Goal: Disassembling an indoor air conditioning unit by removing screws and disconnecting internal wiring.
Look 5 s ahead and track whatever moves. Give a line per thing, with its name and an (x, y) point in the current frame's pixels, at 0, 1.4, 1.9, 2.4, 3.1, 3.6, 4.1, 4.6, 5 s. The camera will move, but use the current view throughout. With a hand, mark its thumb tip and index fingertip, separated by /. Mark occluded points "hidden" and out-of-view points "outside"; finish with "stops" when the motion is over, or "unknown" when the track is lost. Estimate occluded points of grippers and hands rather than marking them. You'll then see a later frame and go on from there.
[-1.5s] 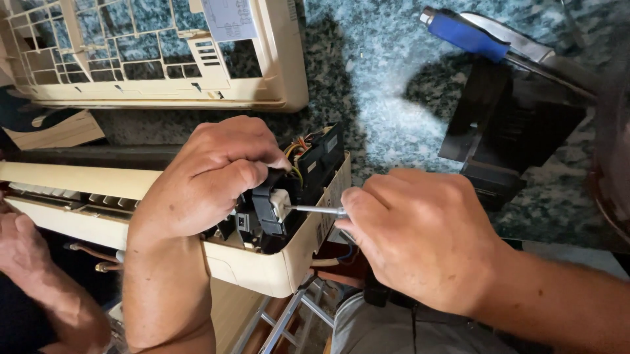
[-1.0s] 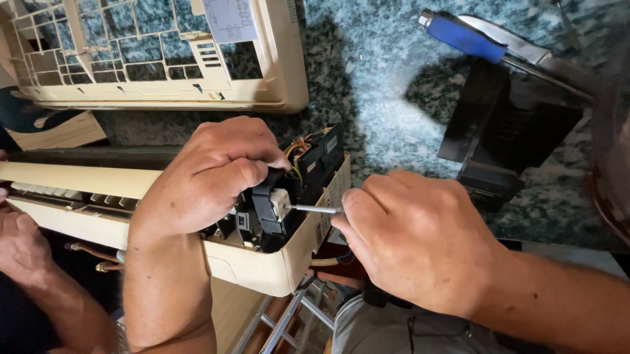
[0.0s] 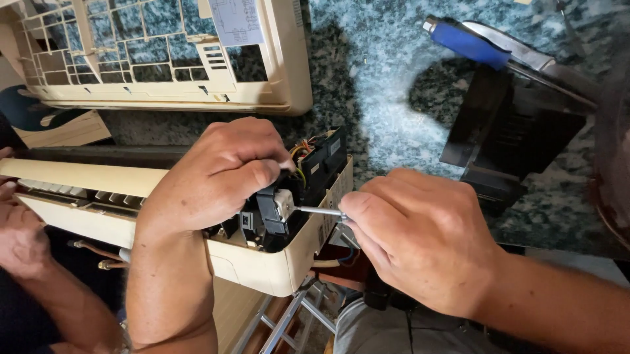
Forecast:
clear-handled tester screwdriver: (343, 213) (349, 224) (353, 235) (350, 230) (358, 221) (406, 206) (452, 201) (451, 218) (462, 214)
cream air conditioner body: (153, 211) (182, 233) (189, 240) (189, 243) (166, 220) (173, 207) (197, 231) (184, 221) (187, 219)
left hand: (275, 163)/(282, 177) (290, 210)/(288, 228) (280, 229)/(272, 224) (285, 225)/(283, 234) (292, 219)/(295, 222) (322, 213)/(310, 215) (311, 217)/(314, 195) (303, 197)/(305, 193) (298, 190)/(289, 200)
right hand: (349, 206)/(348, 204) (366, 210)/(374, 233) (363, 226)/(358, 238) (368, 217)/(370, 226) (389, 195)/(373, 214) (410, 195)/(417, 204) (448, 197)/(463, 197) (445, 222)/(460, 212) (458, 217)/(468, 209)

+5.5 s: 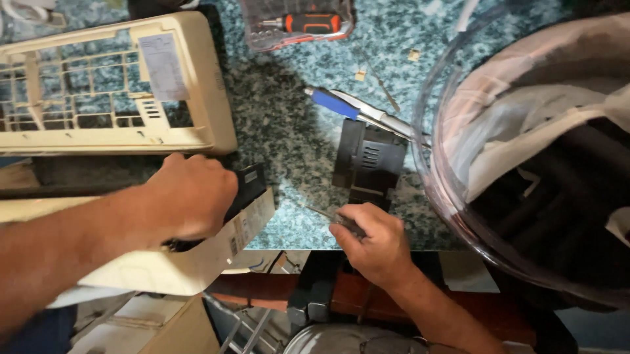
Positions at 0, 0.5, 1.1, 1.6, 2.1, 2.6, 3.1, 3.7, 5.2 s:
clear-handled tester screwdriver: (338, 219) (318, 198) (268, 215) (252, 210) (251, 214) (252, 214) (247, 212) (248, 213) (235, 217)
left hand: (208, 203)/(202, 214) (183, 213)/(190, 223) (197, 208)/(216, 211) (199, 204)/(216, 211) (198, 208)/(215, 215) (197, 210)/(214, 216) (195, 208)/(216, 214) (195, 210)/(215, 216) (191, 211)/(212, 217)
right hand: (335, 222)/(340, 211) (320, 202)/(317, 190) (283, 217)/(288, 206) (268, 216)/(269, 201) (267, 219)/(265, 210) (263, 213)/(266, 203) (255, 216)/(263, 202) (258, 215)/(265, 200) (251, 206)/(242, 219)

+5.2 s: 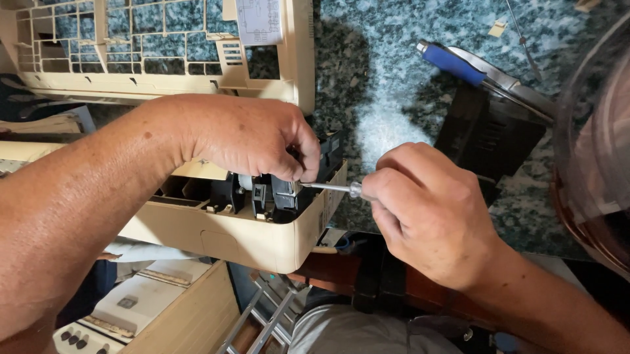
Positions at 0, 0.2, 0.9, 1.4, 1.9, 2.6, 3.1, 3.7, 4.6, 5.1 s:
clear-handled tester screwdriver: (357, 189) (357, 188) (352, 186) (350, 183) (333, 167) (307, 141) (300, 161) (309, 158) (391, 120) (313, 147)
cream air conditioner body: (162, 201) (162, 201) (162, 201) (162, 201) (162, 201) (109, 193) (103, 196) (110, 196) (121, 194) (116, 198)
small white wired connector block: (294, 186) (294, 186) (294, 186) (294, 186) (294, 186) (294, 186) (294, 186) (294, 186) (294, 186) (289, 171)
left hand: (295, 176)/(312, 186) (294, 176)/(312, 185) (297, 179)/(305, 192) (292, 176)/(307, 193) (284, 150)/(301, 157) (194, 179)/(206, 177) (196, 183)/(209, 178) (204, 185)/(215, 181) (207, 179)/(219, 178) (214, 182)/(229, 175)
right hand: (377, 178)/(370, 193) (383, 176)/(370, 186) (361, 191)/(367, 182) (406, 168)/(373, 185) (308, 188)/(324, 182) (306, 173)/(303, 164) (308, 172)/(305, 165) (311, 176)/(307, 172) (417, 138)/(411, 131) (294, 168)/(320, 182)

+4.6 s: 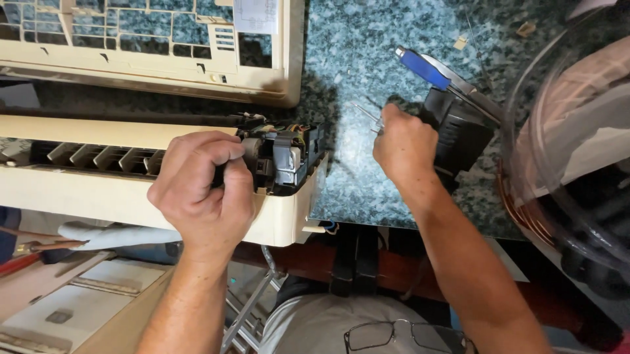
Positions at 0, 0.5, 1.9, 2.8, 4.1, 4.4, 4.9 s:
clear-handled tester screwdriver: (374, 120) (319, 134) (318, 149) (327, 140) (336, 135) (336, 134) (331, 142)
cream air conditioner body: (123, 171) (115, 176) (98, 177) (113, 174) (170, 169) (180, 163) (205, 158)
left hand: (226, 156)/(239, 155) (233, 159)/(249, 152) (235, 160)/(252, 157) (238, 160)/(255, 157) (251, 158)/(265, 160) (251, 154)/(266, 155) (292, 160)/(289, 143)
right hand: (396, 137)/(392, 130) (299, 153)/(325, 166) (306, 156)/(301, 171) (299, 154)/(299, 168) (303, 145)/(304, 158) (300, 144)/(307, 160) (295, 176)/(311, 170)

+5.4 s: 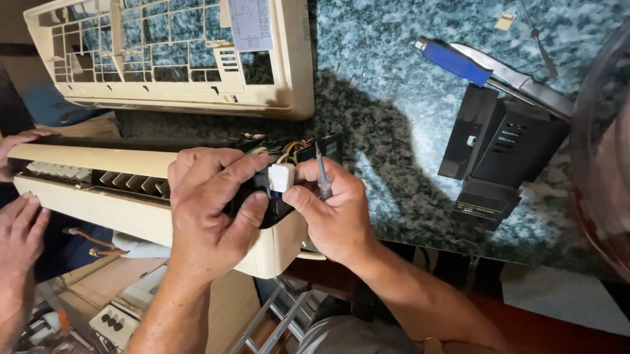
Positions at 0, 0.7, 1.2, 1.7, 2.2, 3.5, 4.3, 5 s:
clear-handled tester screwdriver: (323, 177) (324, 184) (326, 186) (328, 175) (327, 173) (327, 177) (328, 175) (362, 124)
cream air conditioner body: (162, 197) (158, 195) (160, 197) (160, 196) (170, 198) (181, 207) (181, 206) (169, 209)
small white wired connector block: (282, 177) (284, 176) (285, 172) (287, 173) (288, 179) (285, 187) (282, 190) (282, 194)
left hand: (262, 191)/(266, 159) (276, 171)/(276, 165) (306, 187)/(305, 172) (305, 170)/(298, 174) (304, 175)/(306, 171) (284, 176)/(298, 166) (278, 198)/(303, 178) (276, 194)/(299, 182)
right hand: (287, 188)/(290, 182) (292, 182)/(299, 182) (289, 182)/(296, 182) (292, 191)/(297, 184) (295, 184)/(300, 180) (293, 191)/(296, 185) (289, 201)/(293, 198) (360, 135)/(364, 127)

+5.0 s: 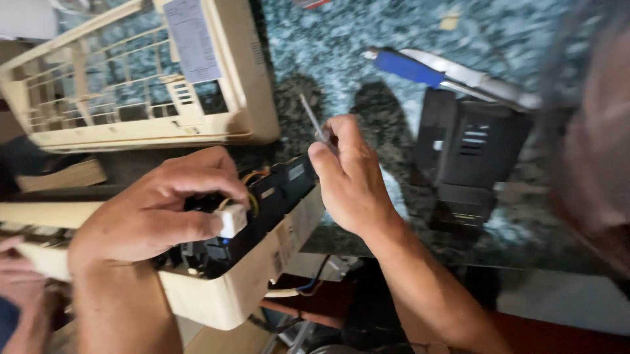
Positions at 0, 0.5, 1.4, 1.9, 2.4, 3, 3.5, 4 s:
clear-handled tester screwdriver: (321, 135) (367, 119) (366, 146) stops
cream air conditioner body: (138, 246) (114, 244) (88, 250) stops
small white wired connector block: (232, 219) (229, 216) (218, 220) (210, 214) stops
left hand: (225, 220)/(252, 204) (224, 214)/(253, 204) (210, 216)/(237, 205) (148, 280)/(139, 267) outside outside outside outside
right hand: (318, 146)/(324, 138) (363, 143)/(379, 128) outside unknown

